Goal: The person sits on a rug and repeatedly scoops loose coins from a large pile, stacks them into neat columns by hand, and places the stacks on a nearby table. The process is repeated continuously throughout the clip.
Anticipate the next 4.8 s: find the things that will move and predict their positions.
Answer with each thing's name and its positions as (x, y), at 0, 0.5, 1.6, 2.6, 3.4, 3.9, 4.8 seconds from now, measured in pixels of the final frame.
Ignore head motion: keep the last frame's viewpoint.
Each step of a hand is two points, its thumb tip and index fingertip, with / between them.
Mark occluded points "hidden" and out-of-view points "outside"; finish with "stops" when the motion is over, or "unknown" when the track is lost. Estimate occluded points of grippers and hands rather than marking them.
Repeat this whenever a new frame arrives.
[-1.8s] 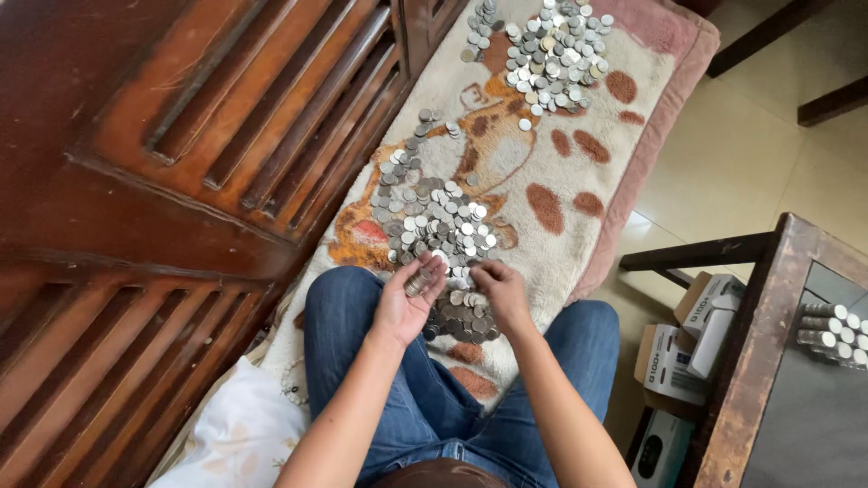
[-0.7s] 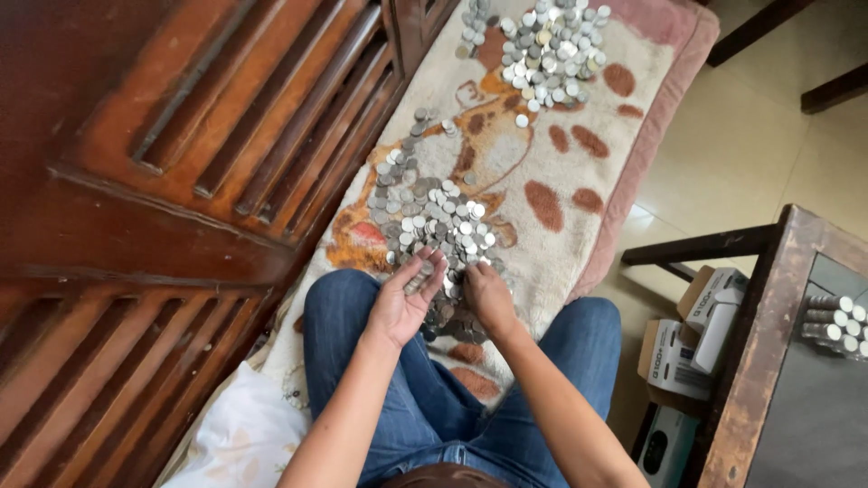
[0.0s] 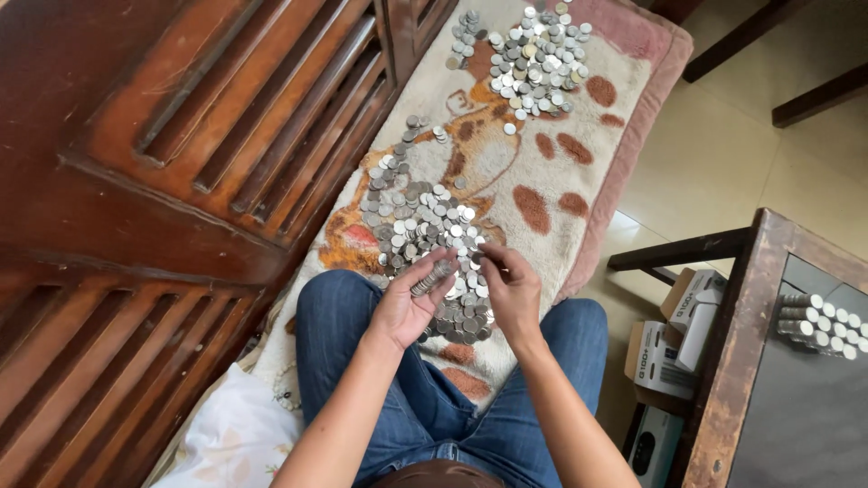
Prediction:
stack of silver coins: (430, 281) (443, 284) (444, 289) (451, 286) stops
left hand: (431, 261)/(442, 248) (445, 269)/(457, 258) (448, 274)/(463, 263) (442, 252)/(466, 261) stops
right hand: (482, 260)/(479, 244) (461, 287)/(450, 263) (466, 289)/(460, 267) (472, 282)/(475, 263) (463, 286)/(473, 264) (458, 287)/(473, 264) (449, 290)/(472, 262)

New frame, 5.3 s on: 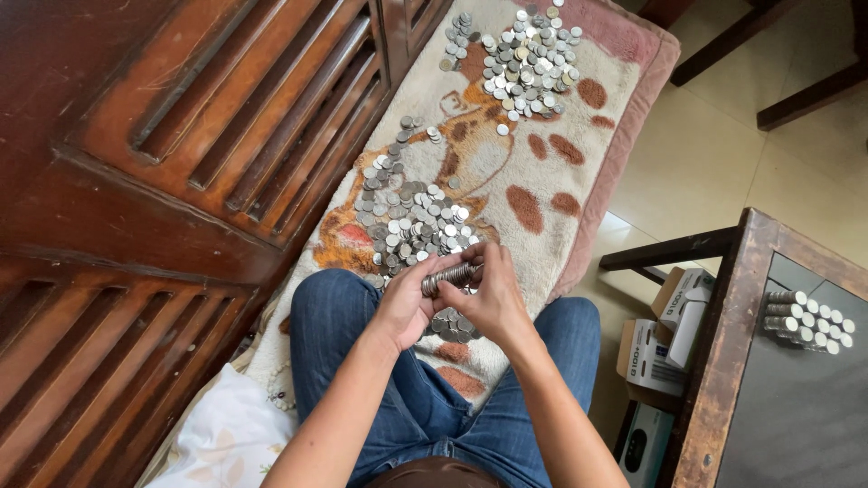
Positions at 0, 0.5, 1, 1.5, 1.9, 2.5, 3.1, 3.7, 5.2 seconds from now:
stack of silver coins: (448, 278) (449, 277) (448, 276) (450, 274) (449, 275) (456, 273) (492, 261) (740, 376) (835, 357)
left hand: (438, 255)/(461, 257) (437, 255)/(462, 257) (435, 256)/(460, 257) (435, 254)/(461, 256) (433, 249)/(463, 253) (436, 248)/(464, 250) (460, 271)/(469, 245) (448, 274)/(461, 256) (449, 279)/(456, 265)
right hand: (441, 288)/(468, 258) (442, 289)/(469, 256) (437, 290)/(466, 255) (437, 289)/(468, 253) (436, 293)/(467, 254) (442, 291)/(470, 247) (501, 274)/(496, 247) (726, 375)/(723, 363) (815, 359)/(817, 356)

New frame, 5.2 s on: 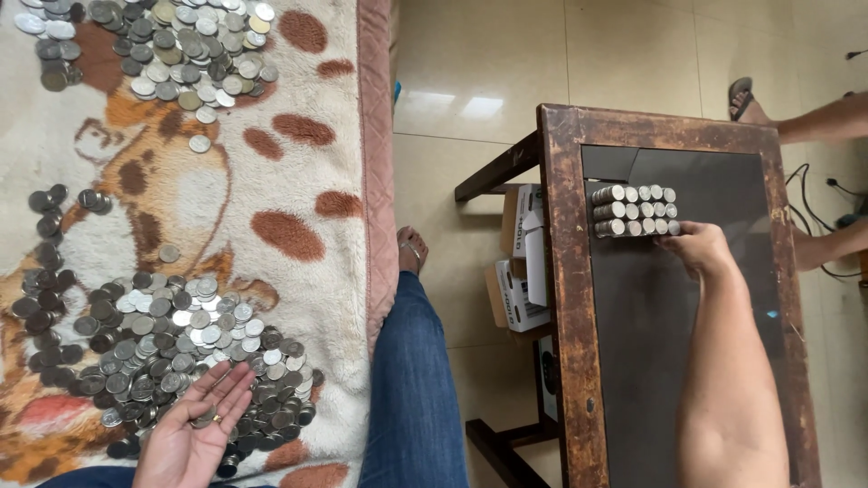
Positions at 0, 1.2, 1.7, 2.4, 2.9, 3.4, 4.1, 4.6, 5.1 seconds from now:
stack of silver coins: hidden (124, 438) (119, 437) (204, 398) (175, 415) (142, 429) (133, 434) (144, 421) (147, 418)
left hand: (212, 404)/(224, 367) (122, 419)/(113, 394) (89, 408)/(113, 378) (171, 371)/(182, 373) (159, 390)/(172, 390) (116, 408)/(129, 405) (108, 413)/(120, 408) (126, 398)/(136, 386) (127, 404)/(141, 386)
right hand: (656, 238)/(658, 233) (210, 389)/(193, 331) (258, 329)/(238, 289) (224, 423)/(186, 422) (272, 325)/(260, 326) (243, 372)/(246, 363) (239, 368)/(236, 371) (303, 353)/(310, 355) (250, 187)/(264, 166)

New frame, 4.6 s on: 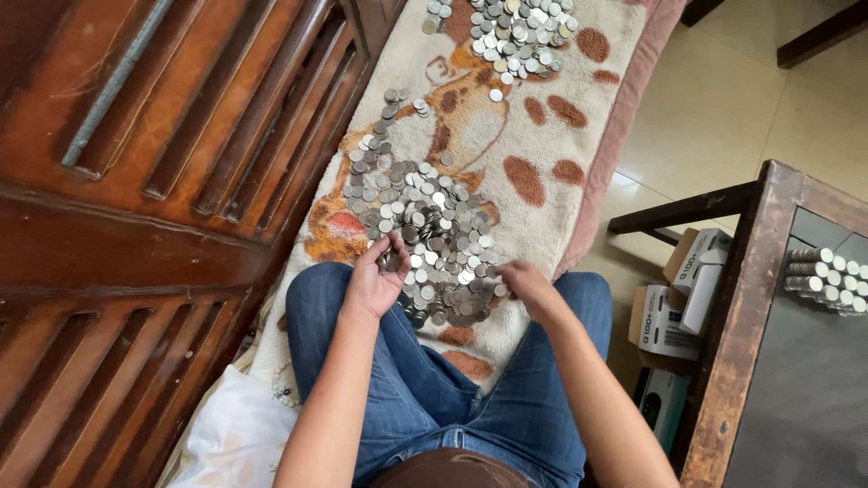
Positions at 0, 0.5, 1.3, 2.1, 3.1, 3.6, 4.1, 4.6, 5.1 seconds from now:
stack of silver coins: (389, 259) (392, 258) (392, 264) (395, 263) (397, 257) (409, 258) (418, 277) (423, 283) (426, 282)
left hand: (388, 238)/(395, 233) (386, 242)/(398, 235) (390, 240)/(402, 242) (392, 242)/(404, 243) (391, 238)/(403, 228) (403, 230)/(426, 220) (409, 245)/(431, 237) (415, 246)/(430, 256) (437, 267)/(442, 250)
right hand: (496, 269)/(495, 275) (545, 128)/(553, 120) (514, 246)/(509, 255) (522, 235)/(513, 236) (537, 149)/(588, 142) (411, 265)/(408, 243) (424, 272)/(420, 253) (436, 278)/(425, 260) (453, 264)/(449, 251)

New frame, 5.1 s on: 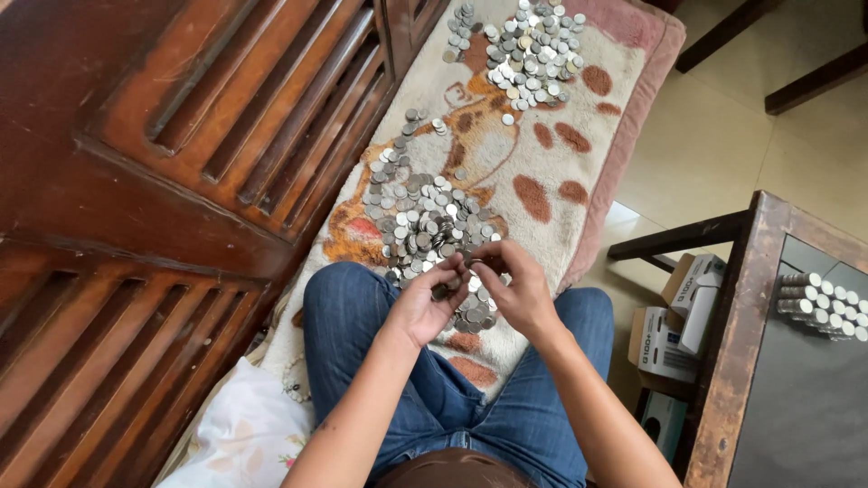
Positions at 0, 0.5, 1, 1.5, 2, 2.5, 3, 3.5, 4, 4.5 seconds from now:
stack of silver coins: (443, 287) (442, 294) (449, 249) (417, 256) (417, 271) (432, 282) (448, 277) (450, 275) (434, 307) (439, 305)
left hand: (454, 273)/(459, 258) (447, 270)/(457, 267) (444, 233)/(457, 219) (414, 235)/(422, 228) (406, 249)/(424, 246) (424, 253)/(452, 248) (435, 249)/(473, 244) (438, 253)/(466, 246) (423, 285)/(445, 280) (445, 293)/(449, 277)
right hand: (474, 266)/(472, 254) (445, 300)/(447, 280) (433, 267)/(449, 235) (452, 248)/(459, 231) (457, 289)/(457, 286) (451, 272)/(450, 258) (456, 281)/(463, 256) (436, 312)/(452, 272) (421, 314)/(431, 306) (467, 290)/(455, 279)

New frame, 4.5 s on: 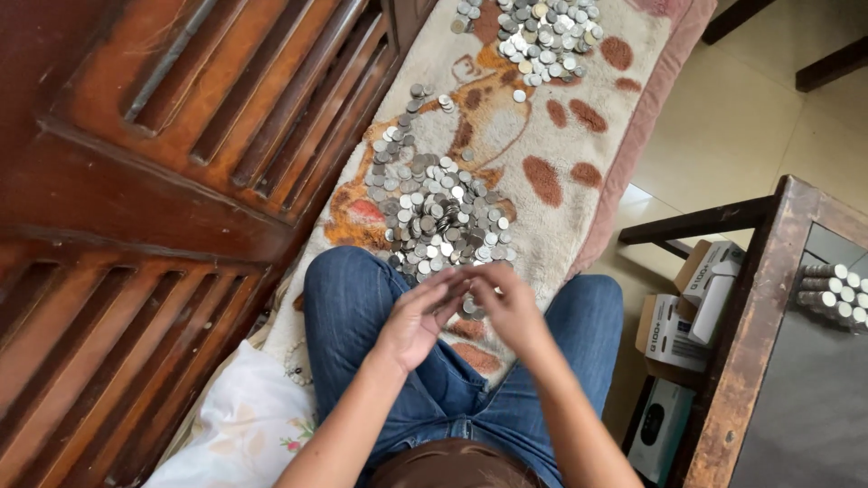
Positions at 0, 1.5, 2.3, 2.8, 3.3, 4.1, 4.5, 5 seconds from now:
stack of silver coins: (442, 296) (464, 268) (469, 265) (470, 264) (469, 264) (471, 260) (447, 282) (419, 277)
left hand: (449, 283)/(454, 266) (453, 235)/(483, 244) (458, 235)/(488, 243) (454, 237)/(484, 245) (454, 237)/(486, 242) (454, 231)/(488, 236) (440, 255)/(464, 257) (416, 261)/(431, 257)
right hand: (472, 281)/(460, 269) (477, 271)/(484, 243) (467, 274)/(485, 241) (465, 278)/(487, 240) (458, 278)/(485, 238) (455, 279)/(482, 236) (430, 300)/(458, 253) (489, 217)/(502, 207)

